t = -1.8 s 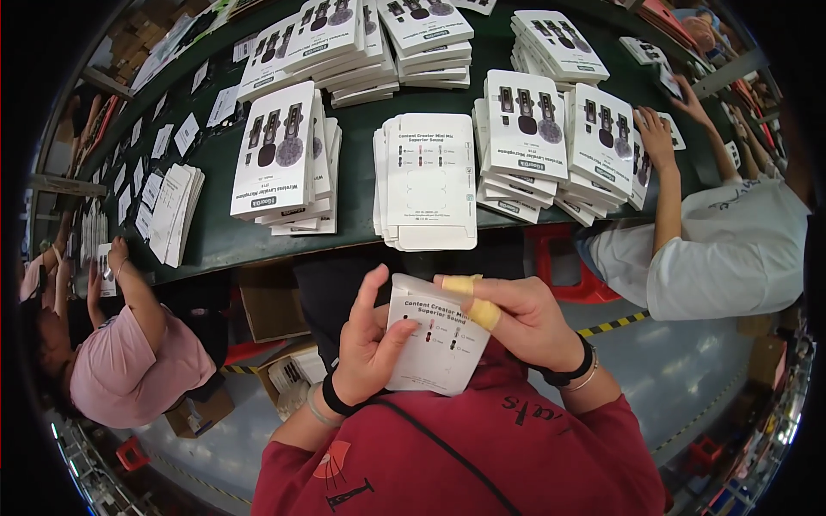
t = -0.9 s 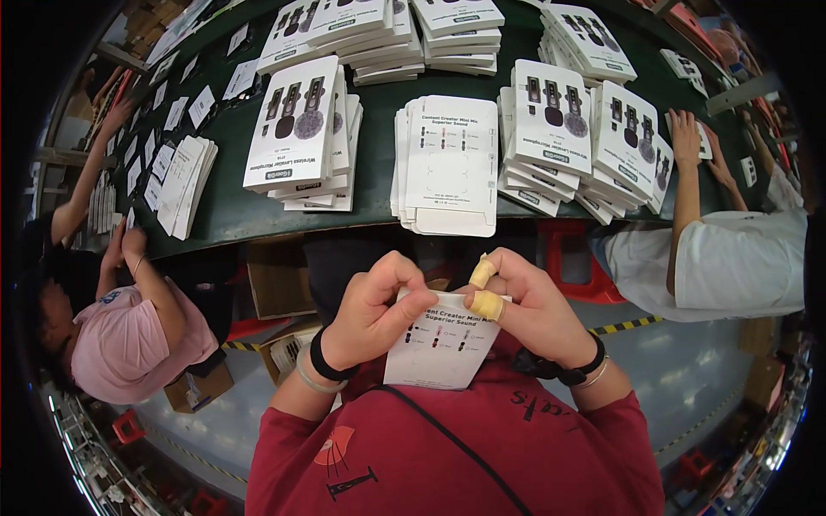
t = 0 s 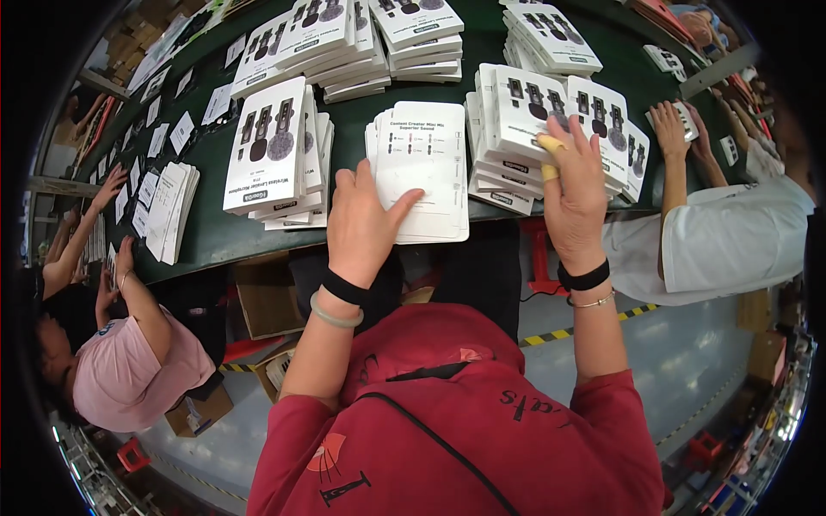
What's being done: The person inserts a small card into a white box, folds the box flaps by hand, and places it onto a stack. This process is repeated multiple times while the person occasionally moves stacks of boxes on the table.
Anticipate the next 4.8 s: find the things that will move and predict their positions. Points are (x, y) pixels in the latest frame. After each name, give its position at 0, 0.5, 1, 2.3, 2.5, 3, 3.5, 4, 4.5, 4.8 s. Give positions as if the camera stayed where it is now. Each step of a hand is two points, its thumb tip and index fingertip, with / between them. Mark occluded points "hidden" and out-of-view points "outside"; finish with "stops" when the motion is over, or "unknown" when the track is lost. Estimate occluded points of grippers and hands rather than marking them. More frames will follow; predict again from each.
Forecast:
white microphone box: (425, 169) (416, 159) (417, 212) (415, 311) (421, 321) (413, 339) (409, 343) (409, 351) (462, 281) (440, 212)
left hand: (404, 188)/(367, 160) (395, 183)/(365, 165) (381, 259)/(373, 236) (392, 307)/(380, 261) (394, 315)/(384, 267) (397, 313)/(385, 264) (401, 292)/(398, 288) (403, 307)/(384, 312) (325, 240)/(365, 222) (307, 250)/(353, 233)
right hand: (554, 163)/(548, 137) (503, 198)/(485, 171) (461, 200)/(467, 166) (465, 294)/(455, 258) (472, 272)/(449, 242) (447, 312)/(425, 293) (445, 302)/(433, 298) (451, 335)/(450, 317) (543, 289)/(537, 247) (521, 268)/(532, 232)

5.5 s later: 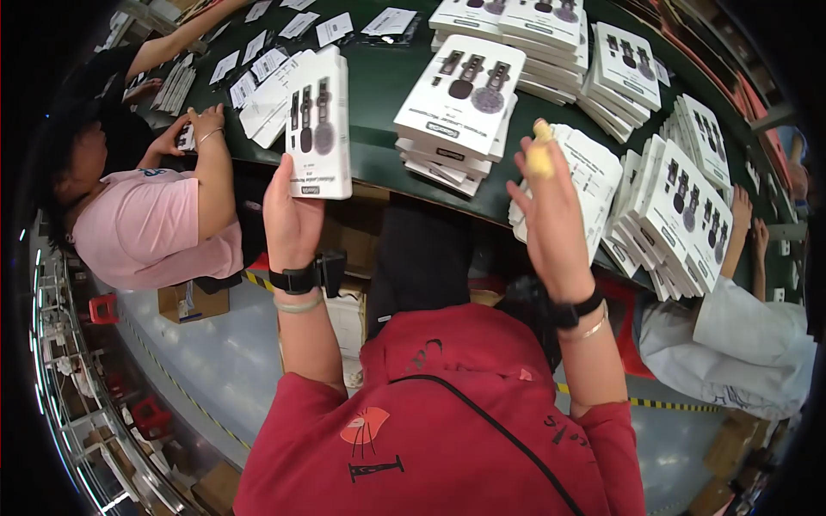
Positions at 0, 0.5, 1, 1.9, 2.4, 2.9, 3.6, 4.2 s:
white microphone box: (319, 125) (453, 101) (347, 73) (466, 145) stops
white microphone box: (581, 187) (581, 187) (581, 187) (581, 187) (550, 182) (516, 262) (496, 288) (516, 303)
stack of white microphone boxes: (458, 110) (411, 134) (339, 134) (339, 90) stops
left hand: (285, 155)/(305, 140) (388, 90)/(413, 87) (294, 82)/(311, 79) (461, 144)/(438, 141) (530, 167)/(516, 157) (475, 264)/(484, 237) (482, 311)/(506, 273) (479, 293)/(484, 244)
right hand: (532, 160)/(536, 124) (485, 103)/(466, 97) (394, 85)/(393, 86) (548, 301)/(537, 274) (567, 287)/(562, 263) (545, 255)/(563, 241) (533, 292)/(538, 266) (569, 272)/(547, 242)

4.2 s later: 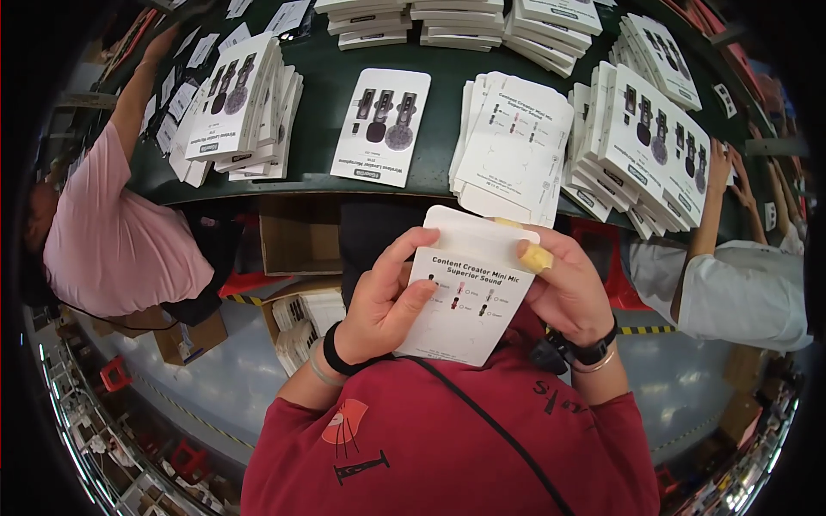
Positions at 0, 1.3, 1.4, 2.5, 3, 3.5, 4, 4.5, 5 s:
white microphone box: (465, 289) (453, 321) (451, 319) (384, 117) stops
white microphone box: (514, 147) (514, 147) (514, 147) (514, 147) (519, 142) (512, 139) (513, 212) (461, 283) (472, 283)
left hand: (427, 283)/(421, 229) (449, 266)/(438, 264) (450, 269)/(437, 266) (359, 178)/(360, 156) (495, 168)/(469, 126) (481, 146)/(454, 127) (464, 240)/(461, 217) (443, 321)/(495, 266) (446, 285)/(446, 235)
right hand: (521, 240)/(492, 208) (496, 273)/(483, 259) (497, 274)/(486, 260) (525, 251)/(506, 239) (537, 220)/(538, 190) (534, 224)/(535, 191) (534, 203)/(559, 164) (515, 285)/(526, 256) (510, 289)/(516, 267)

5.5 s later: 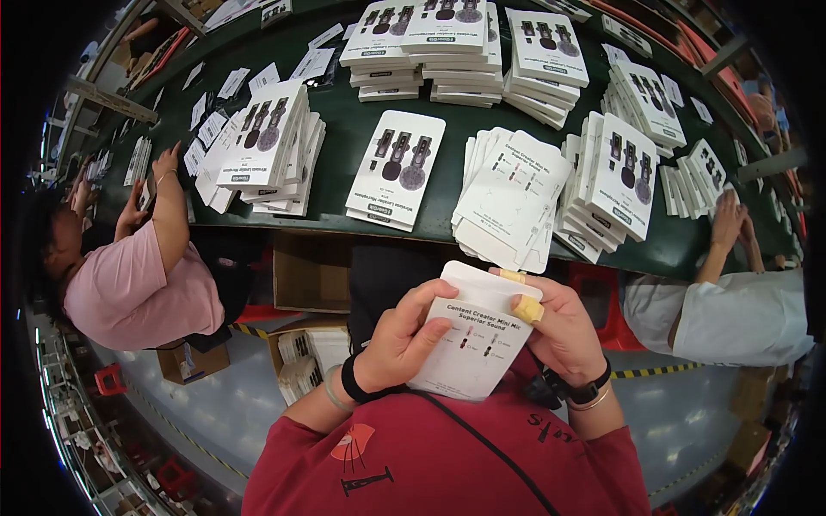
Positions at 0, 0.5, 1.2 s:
white microphone box: (475, 334) (463, 345) (462, 351)
left hand: (447, 324)/(441, 267) (442, 311)/(449, 281) (454, 311)/(439, 307)
right hand: (516, 298)/(494, 271) (494, 329)/(478, 302) (497, 324)/(495, 319)

